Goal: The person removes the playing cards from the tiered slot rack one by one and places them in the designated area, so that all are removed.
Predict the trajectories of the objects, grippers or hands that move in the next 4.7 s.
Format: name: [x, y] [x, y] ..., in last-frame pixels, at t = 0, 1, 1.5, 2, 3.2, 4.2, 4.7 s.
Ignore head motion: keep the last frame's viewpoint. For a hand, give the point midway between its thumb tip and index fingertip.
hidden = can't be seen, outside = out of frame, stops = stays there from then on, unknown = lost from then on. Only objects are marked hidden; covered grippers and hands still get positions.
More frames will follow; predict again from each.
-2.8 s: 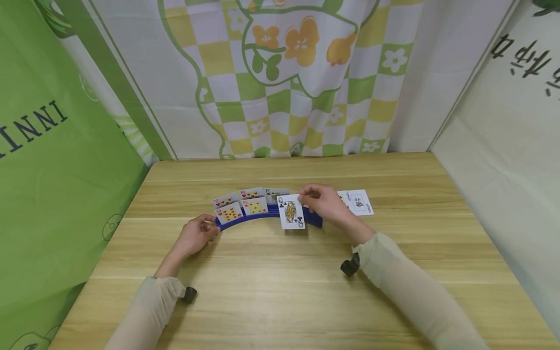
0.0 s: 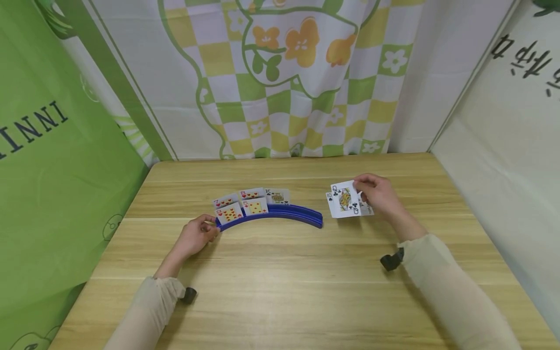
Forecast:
queen of clubs playing card: [345, 199] [362, 197] [368, 197] [373, 200] stops
right hand: [357, 183] [373, 181] [379, 181] [383, 183] [391, 190] [381, 187] [372, 187]

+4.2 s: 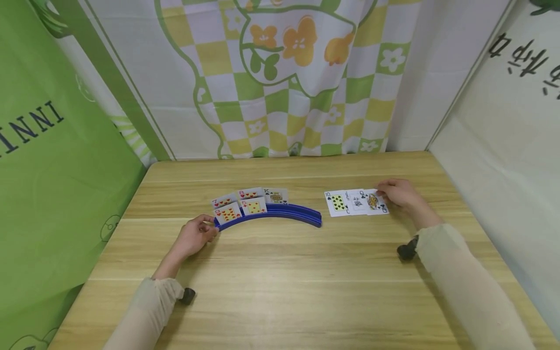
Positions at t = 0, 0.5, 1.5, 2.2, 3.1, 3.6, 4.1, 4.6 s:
right hand: [380, 186] [370, 186] [355, 187] [343, 189] [325, 193] [318, 195] [310, 194] [304, 192]

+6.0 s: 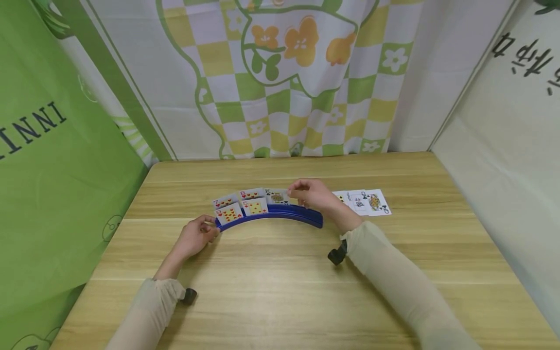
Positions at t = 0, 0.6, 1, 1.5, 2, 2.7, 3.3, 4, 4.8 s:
king of spades playing card: [277, 197] [278, 196] [278, 195] [282, 192] [289, 193] [297, 192] [306, 191] [318, 190] [331, 189]
right hand: [292, 192] [291, 191] [293, 188] [297, 183] [302, 181] [310, 179] [319, 177] [331, 176] [344, 175]

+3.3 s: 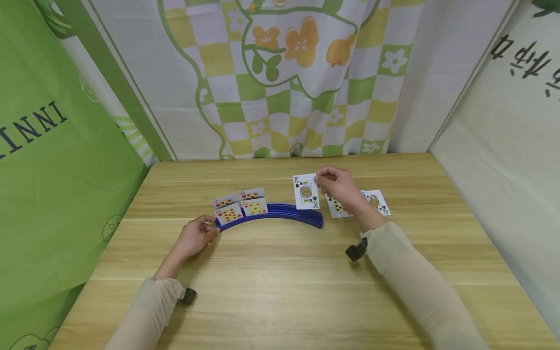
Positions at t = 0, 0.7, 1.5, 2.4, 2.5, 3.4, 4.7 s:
king of spades playing card: [305, 192] [318, 190] [331, 189] [346, 188] [347, 189] [364, 188] [384, 192]
right hand: [318, 178] [331, 177] [343, 176] [358, 174] [359, 175] [376, 175] [395, 176]

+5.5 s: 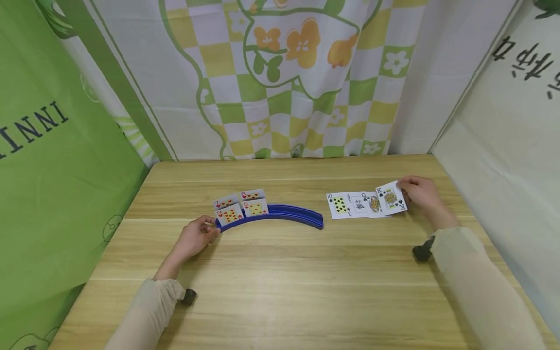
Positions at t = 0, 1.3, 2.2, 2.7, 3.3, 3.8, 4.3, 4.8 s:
right hand: [399, 183] [408, 192] [398, 188] [389, 186] [372, 187] [362, 189] [352, 191] [343, 192]

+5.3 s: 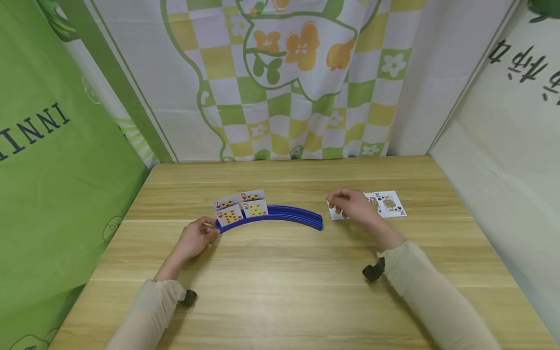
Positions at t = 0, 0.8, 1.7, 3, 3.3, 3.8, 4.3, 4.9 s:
right hand: [331, 198] [317, 202] [300, 203] [280, 205] [277, 204] [273, 203] stops

